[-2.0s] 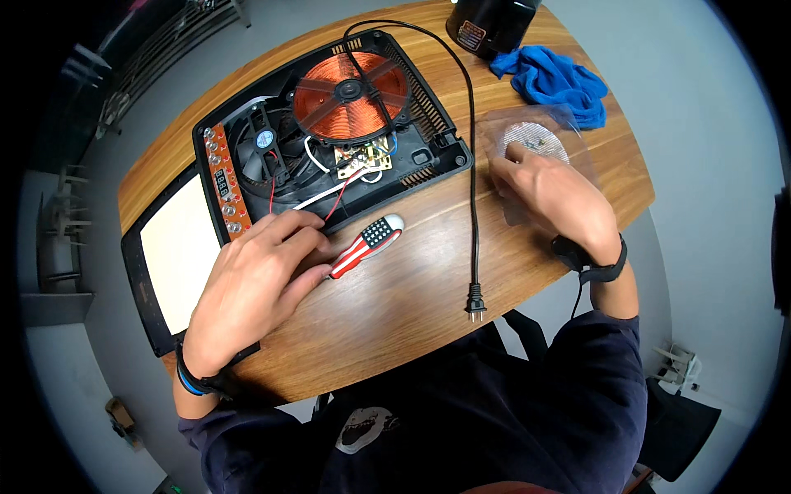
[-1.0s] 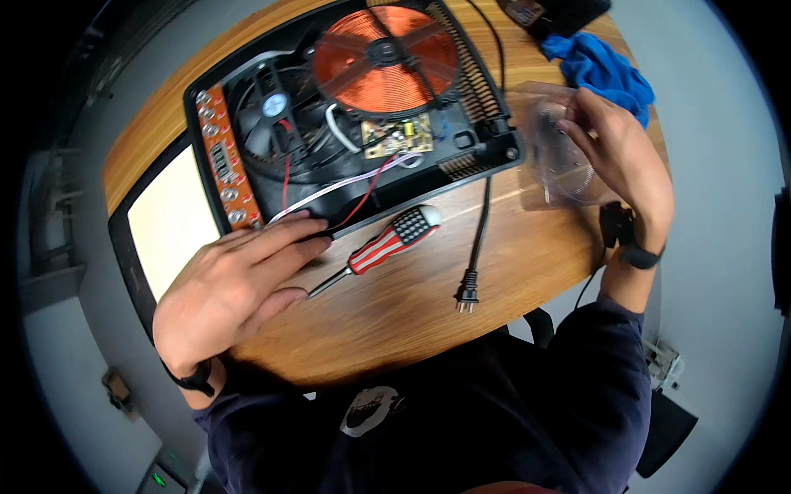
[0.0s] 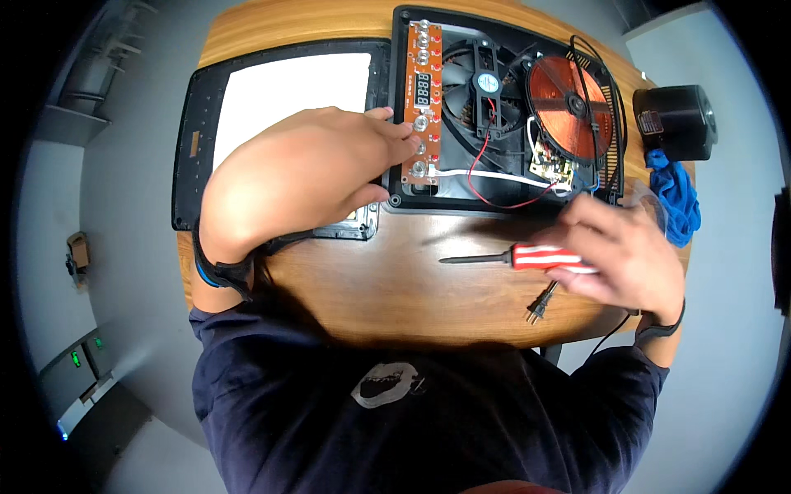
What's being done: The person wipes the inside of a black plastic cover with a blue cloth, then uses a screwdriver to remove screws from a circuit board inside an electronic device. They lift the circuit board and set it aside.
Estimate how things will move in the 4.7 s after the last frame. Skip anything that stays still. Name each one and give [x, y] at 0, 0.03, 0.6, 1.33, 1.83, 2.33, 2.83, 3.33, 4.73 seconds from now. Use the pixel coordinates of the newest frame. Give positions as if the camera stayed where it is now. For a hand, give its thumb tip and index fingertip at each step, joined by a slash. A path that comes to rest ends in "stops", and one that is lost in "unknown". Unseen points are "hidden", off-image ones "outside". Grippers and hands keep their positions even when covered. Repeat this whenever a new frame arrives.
stars-and-stripes screwdriver: [534, 257] [542, 246] [528, 19] outside outside outside outside outside outside
left hand: [371, 184]/[409, 140] [372, 187]/[408, 142] [409, 177]/[429, 108] [416, 162]/[427, 106] [416, 173]/[428, 108] stops
right hand: [559, 270]/[552, 243] [565, 257]/[561, 228] [549, 37]/[553, 5] [499, 4]/outside outside outside outside outside outside

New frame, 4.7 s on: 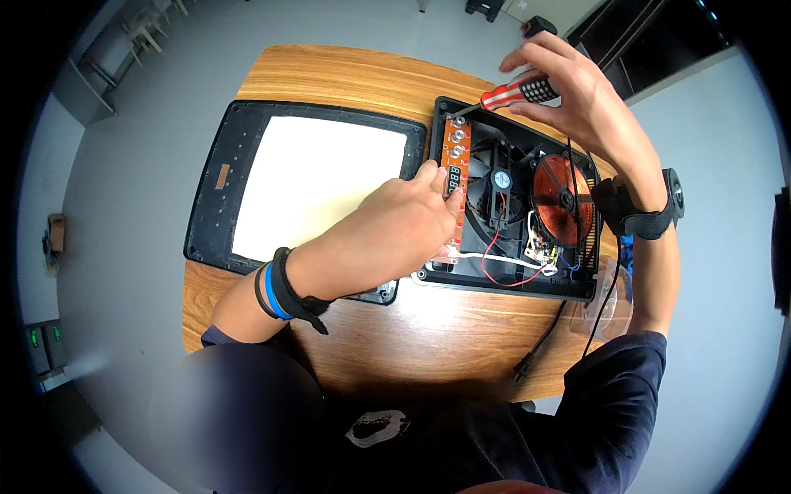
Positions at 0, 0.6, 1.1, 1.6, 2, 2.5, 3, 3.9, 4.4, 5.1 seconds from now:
stars-and-stripes screwdriver: [504, 95] [513, 114] [514, 117] [520, 121] [524, 140] [529, 181] [538, 182] [523, 205] [526, 213] [526, 213]
small dark screw: hidden hidden hidden [447, 115] [439, 128] [435, 160] [447, 158] [476, 244] [516, 300] [604, 277]
left hand: [436, 249]/[450, 194] [438, 249]/[450, 196] [439, 251]/[450, 196] [439, 237]/[442, 196] [439, 152]/[428, 126] [434, 157]/[430, 146] [446, 165]/[434, 155] [473, 248]/[466, 236] [512, 300]/[508, 296] [482, 305]/[493, 276]
right hand: [507, 103]/[507, 67] [528, 121]/[525, 98] [533, 128]/[528, 104] [538, 132]/[534, 108] [545, 161]/[540, 129] [553, 212]/[554, 173] [559, 209]/[561, 173] [525, 272]/[523, 240] [534, 321]/[540, 306] [615, 278]/[618, 275]

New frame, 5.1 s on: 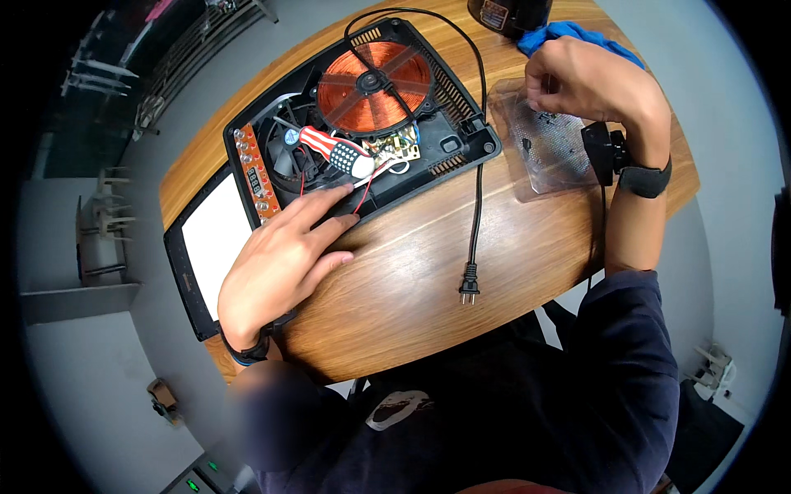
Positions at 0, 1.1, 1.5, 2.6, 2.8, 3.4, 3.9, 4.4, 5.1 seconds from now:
stars-and-stripes screwdriver: [321, 143] [321, 143] [320, 142] [286, 82] [286, 80] [270, 60] [240, 82] [276, 56] [291, 71]
left hand: [347, 254]/[348, 218] [334, 236]/[326, 171] [320, 212]/[328, 167] [314, 219]/[328, 173] [316, 219]/[329, 174] stops
right hand: [544, 99]/[545, 93] [424, 165]/[393, 136] [363, 157]/[334, 135] [299, 68]/[299, 55] [297, 66]/[299, 53] [274, 39]/[261, 24] [235, 68]/[220, 66] [280, 37]/[258, 29] [302, 58]/[275, 49]

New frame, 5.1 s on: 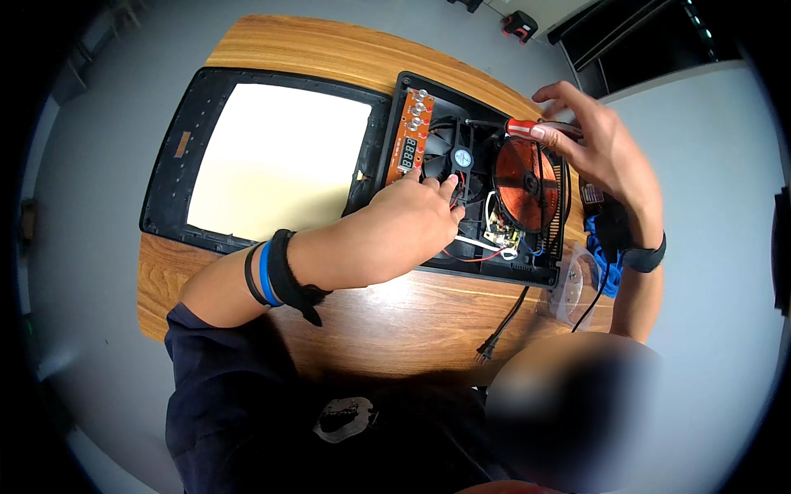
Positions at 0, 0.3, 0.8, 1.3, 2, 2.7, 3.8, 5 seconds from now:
stars-and-stripes screwdriver: [524, 128] [525, 140] [523, 153] [534, 193] [506, 245] hidden [504, 242] [504, 242]
small dark screw: hidden hidden hidden [459, 117] [463, 114] [519, 250] [574, 268] [572, 269]
left hand: [410, 226]/[451, 204] [414, 228]/[454, 203] [442, 172]/[460, 134] [451, 118]/[456, 111] [461, 116]/[457, 105] [497, 240]/[509, 237] [463, 269]/[471, 256] [448, 264]/[457, 260]
right hand: [541, 135]/[537, 107] [541, 155]/[532, 121] [536, 177]/[530, 140] [547, 221]/[545, 184] [521, 274]/[518, 241] [524, 274]/[533, 253] [578, 271]/[584, 264] [576, 269]/[581, 261]

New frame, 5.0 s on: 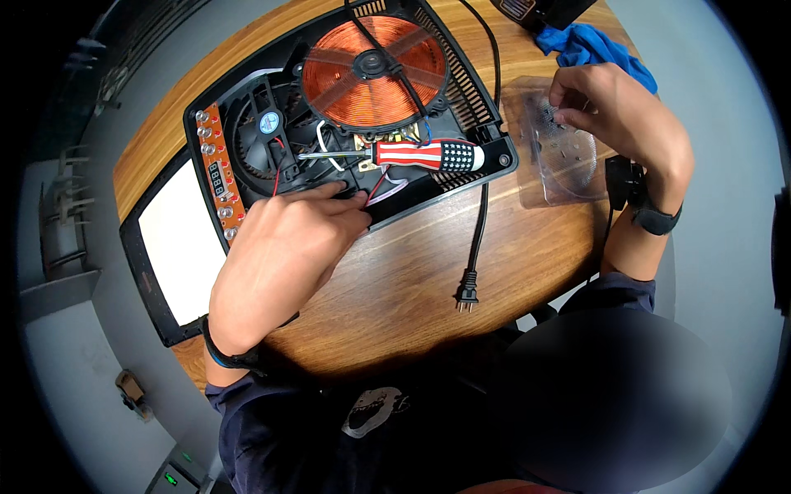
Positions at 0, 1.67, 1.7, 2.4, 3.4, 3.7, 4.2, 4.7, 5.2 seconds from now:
stars-and-stripes screwdriver: [398, 153] [314, 21] [311, 21] [308, 22] [306, 23] [302, 26] [262, 23] [254, 39] [285, 6]
left hand: [337, 232]/[349, 219] [339, 246]/[313, 156] [340, 246]/[313, 157] [339, 245]/[315, 164] stops
right hand: [559, 112]/[560, 98] [340, 11]/outside [339, 11]/outside [334, 10]/outside [331, 12]/outside [329, 16]/outside [289, 2]/outside [267, 30]/[257, 5] outside

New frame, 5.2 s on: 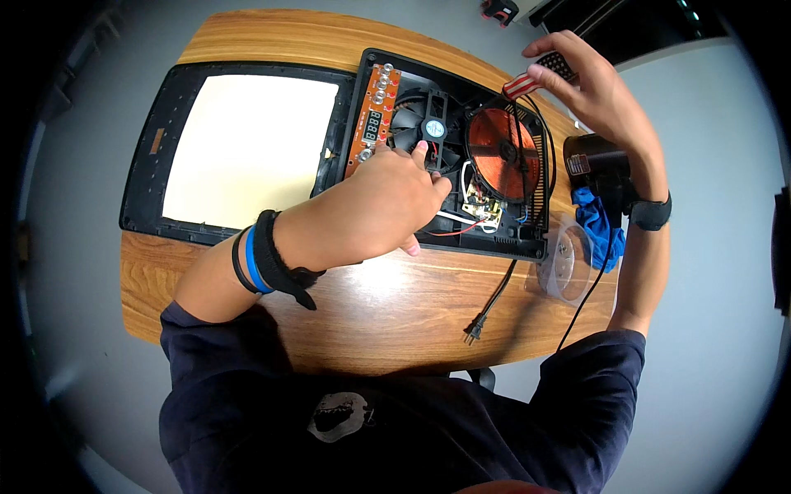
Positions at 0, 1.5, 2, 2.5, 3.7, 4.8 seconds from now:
stars-and-stripes screwdriver: [520, 85] [530, 91] [529, 94] [530, 121] [512, 218] [483, 218]
small dark screw: hidden hidden hidden hidden [448, 106] [475, 175]
left hand: [401, 249]/[424, 180] [400, 241]/[427, 177] [403, 247]/[425, 177] [402, 246]/[421, 173] [440, 103]/[446, 97] [463, 175]/[469, 167]
right hand: [527, 69]/[531, 56] [543, 82]/[542, 63] [542, 97]/[537, 63] [552, 134]/[546, 119] [526, 246]/[524, 231] [494, 257]/[485, 233]

